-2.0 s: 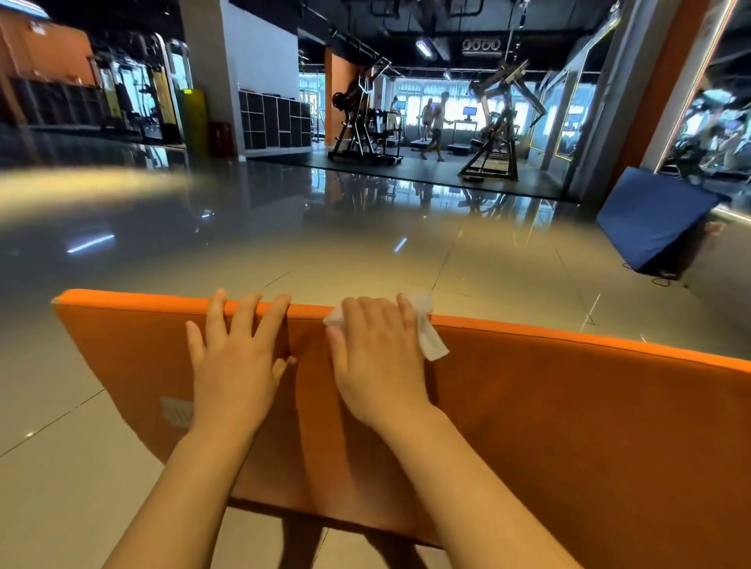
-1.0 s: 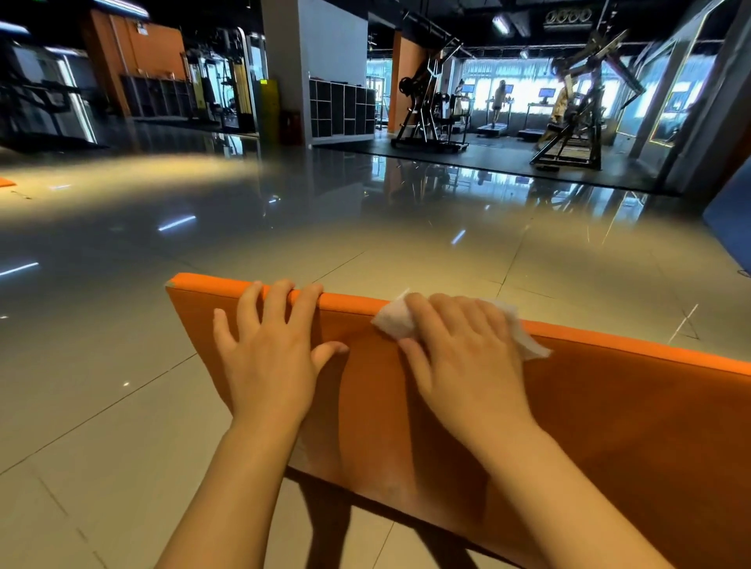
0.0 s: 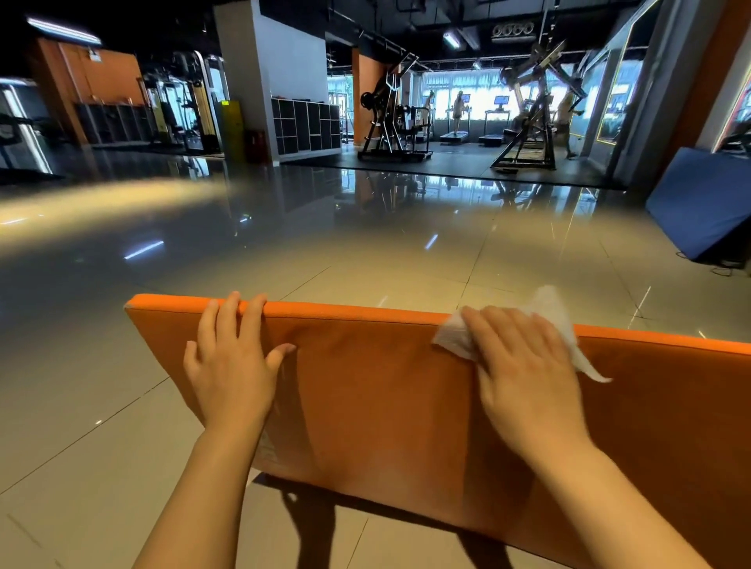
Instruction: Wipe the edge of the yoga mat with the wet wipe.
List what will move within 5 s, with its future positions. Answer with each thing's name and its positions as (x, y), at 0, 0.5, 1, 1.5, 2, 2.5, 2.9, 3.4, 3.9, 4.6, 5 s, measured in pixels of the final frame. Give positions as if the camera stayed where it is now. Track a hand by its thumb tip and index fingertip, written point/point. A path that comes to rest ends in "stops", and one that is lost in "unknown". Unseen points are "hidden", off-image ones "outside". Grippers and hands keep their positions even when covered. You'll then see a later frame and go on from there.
orange yoga mat: (552, 446) (535, 447) (419, 408) (398, 412) (339, 385) (299, 379) (325, 395) (344, 397) (367, 411) (422, 426) (448, 429)
white wet wipe: (528, 326) (500, 330) (370, 311) (394, 307) (272, 293) (225, 291) (272, 295) (219, 290) (370, 313) (533, 357) (423, 338)
left hand: (286, 346)/(256, 301) (278, 356)/(244, 309) (216, 324)/(141, 276) (225, 322)/(158, 280) (202, 324)/(157, 284) (146, 308)/(142, 281) (136, 310)/(147, 285) (146, 309)/(157, 285) (163, 290)/(147, 276) (308, 346)/(297, 298) (314, 333)/(306, 296)
right hand: (489, 362)/(475, 314) (428, 360)/(426, 320) (308, 329)/(299, 295) (330, 315)/(345, 285) (230, 315)/(226, 278) (167, 308)/(176, 273) (220, 322)/(221, 286) (164, 315)/(169, 281) (319, 338)/(330, 294) (457, 375)/(475, 327) (337, 353)/(360, 309)

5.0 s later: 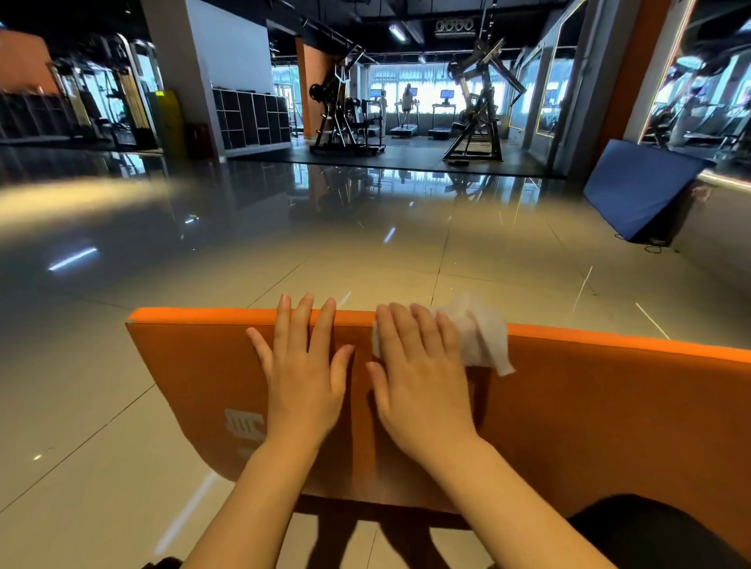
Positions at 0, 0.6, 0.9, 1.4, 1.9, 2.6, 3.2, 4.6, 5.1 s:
orange yoga mat: (499, 422) (508, 419) (621, 449) (668, 426) (641, 225) (562, 303) (601, 388) (560, 423) (690, 488)
white wet wipe: (464, 334) (729, 350) outside outside outside outside outside (583, 496) (670, 353)
left hand: (346, 339)/(330, 300) (363, 345)/(358, 292) (609, 429)/(601, 323) (513, 376)/(575, 306) (501, 192)/(533, 159) (451, 282)/(465, 253) (523, 354)/(542, 349) (391, 325)/(325, 297) (588, 408)/(588, 317)
right hand: (376, 358)/(391, 309) (620, 356)/(621, 323) outside outside outside (743, 300)/(734, 274) (748, 522)/(750, 492) (570, 478)/(568, 480) (696, 308)/(657, 322)

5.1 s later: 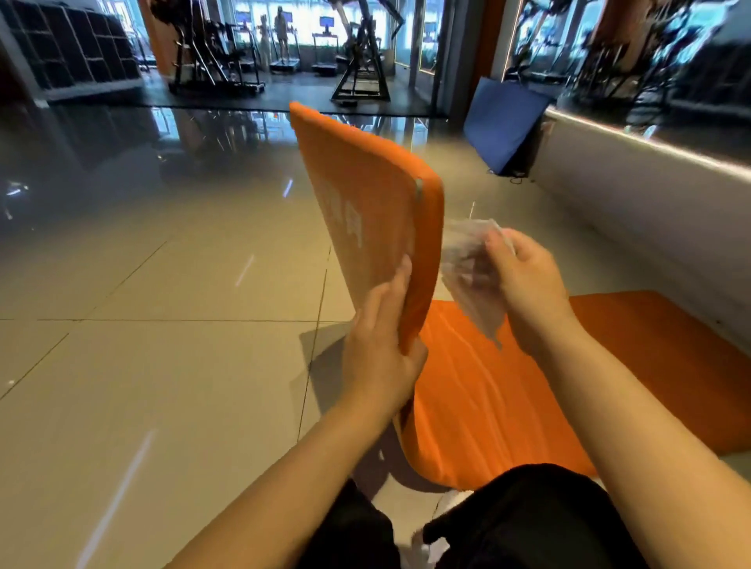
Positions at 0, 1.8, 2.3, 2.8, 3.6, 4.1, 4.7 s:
orange yoga mat: (481, 370) (536, 459) (469, 450) (476, 438) (483, 451) (482, 447) (470, 442)
white wet wipe: (473, 270) hidden (347, 354) (355, 357) (361, 347) (409, 486) (371, 508)
left hand: (420, 327)/(404, 249) (360, 427)/(386, 381) (413, 476)/(365, 389) (412, 500)/(354, 401) (423, 527)/(370, 435) (456, 518)/(390, 446) (324, 514)/(295, 475)

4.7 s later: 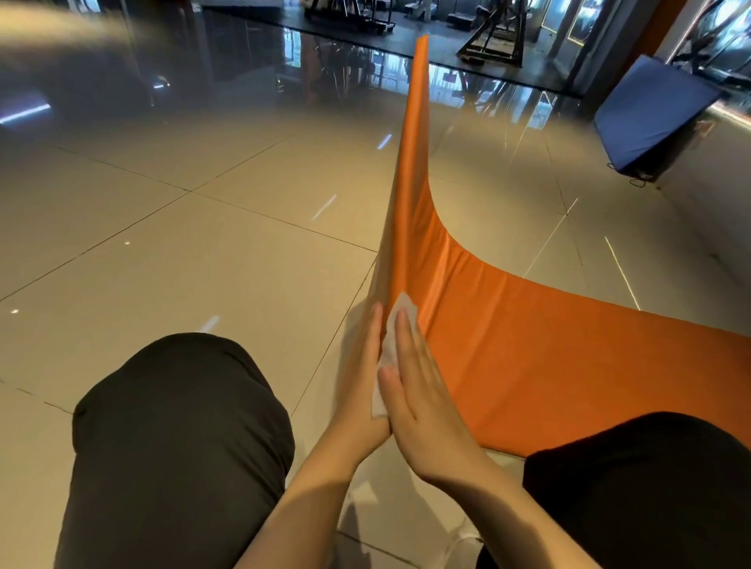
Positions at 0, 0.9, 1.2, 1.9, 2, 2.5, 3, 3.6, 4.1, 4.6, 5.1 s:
orange yoga mat: (499, 352) (512, 349) (519, 363) (515, 363) (514, 364) (516, 351) (518, 354) (510, 349) (505, 354) (517, 352) (512, 364)
white wet wipe: (393, 346) (444, 343) (485, 242) (481, 237) (487, 238) (430, 310) (409, 319) (430, 318) (472, 231) (513, 185) (467, 257)
left hand: (349, 359)/(334, 323) (424, 459)/(434, 364) (440, 450)/(439, 364) (405, 390)/(394, 328) (408, 391)/(394, 329) (395, 383)/(387, 318) (384, 386)/(373, 324) (385, 385)/(376, 323) (387, 385)/(378, 324) (406, 390)/(391, 333) (405, 395)/(397, 339)
right hand: (382, 361)/(401, 308) (435, 331)/(473, 280) (474, 229)/(511, 184) (479, 210)/(508, 166) (490, 211)/(522, 169) (432, 289)/(438, 244) (413, 295)/(413, 253) (394, 342)/(382, 310) (431, 264)/(429, 234) (500, 199)/(501, 173) (431, 297)/(424, 260)

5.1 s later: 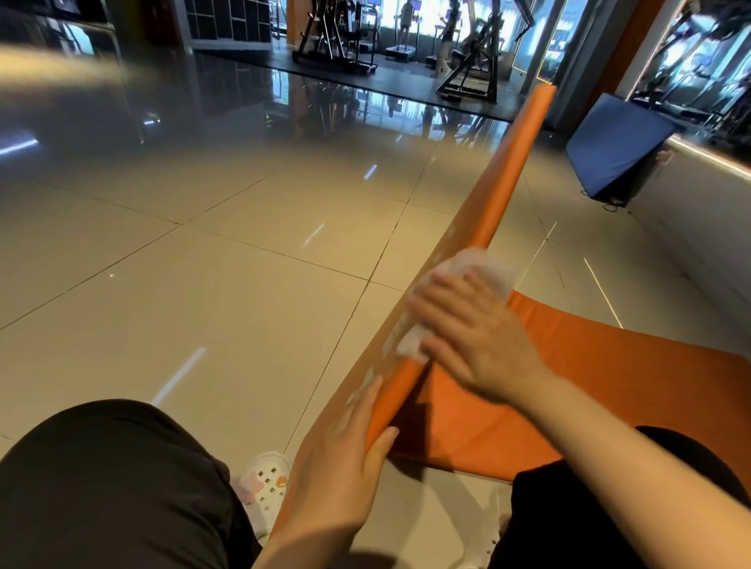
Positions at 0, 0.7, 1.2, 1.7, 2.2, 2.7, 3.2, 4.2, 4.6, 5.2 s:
orange yoga mat: (499, 387) (503, 390) (513, 381) (558, 387) (526, 372) (525, 375) (534, 369) (512, 365) (502, 365) (518, 370)
white wet wipe: (452, 287) (443, 285) (486, 247) (564, 230) (453, 282) (469, 265) (561, 187) (519, 225) (516, 216) (499, 280)
left hand: (400, 421)/(390, 367) (375, 411)/(372, 364) (374, 393)/(355, 337) (422, 390)/(427, 335) (387, 377)/(396, 328) (370, 385)/(379, 341) (383, 391)/(383, 345) (381, 395)/(382, 361) (362, 396)/(371, 358) (371, 396)/(380, 362)
right hand: (421, 326)/(413, 291) (424, 328)/(404, 295) (443, 281)/(447, 271) (535, 268)/(519, 231) (433, 327)/(415, 292) (424, 309)/(415, 280) (528, 215)/(530, 182) (475, 259)/(477, 231) (465, 250)/(464, 218) (440, 315)/(436, 292)

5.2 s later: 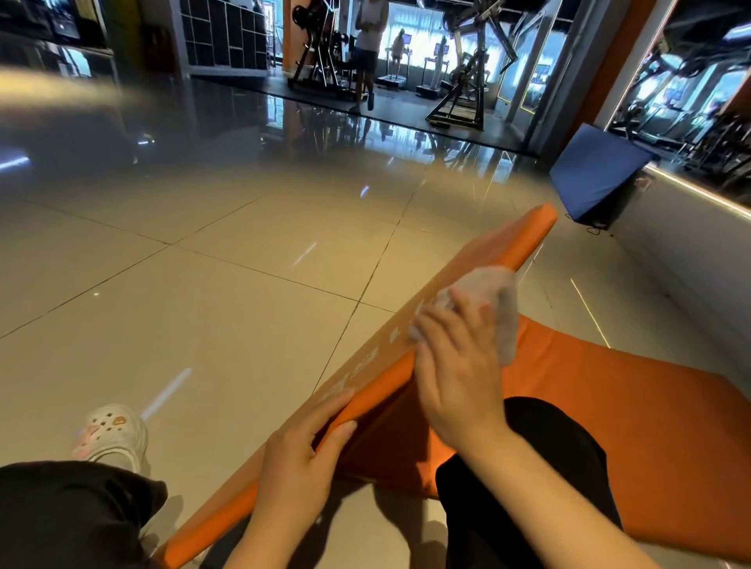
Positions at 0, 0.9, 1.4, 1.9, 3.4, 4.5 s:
orange yoga mat: (499, 393) (499, 393) (549, 395) (522, 376) (407, 341) (395, 345)
white wet wipe: (479, 303) (434, 298) (457, 320) (382, 330) (300, 283) (296, 291)
left hand: (353, 421)/(361, 386) (329, 378)/(323, 344) (431, 340)/(428, 308) (363, 324)/(368, 296) (237, 305)/(239, 260) (180, 320)/(166, 284)
right hand: (422, 338)/(419, 314) (453, 251)/(440, 248) (483, 289)/(458, 261) (410, 277)/(389, 246) (264, 284)/(252, 249) (266, 299)/(253, 259)

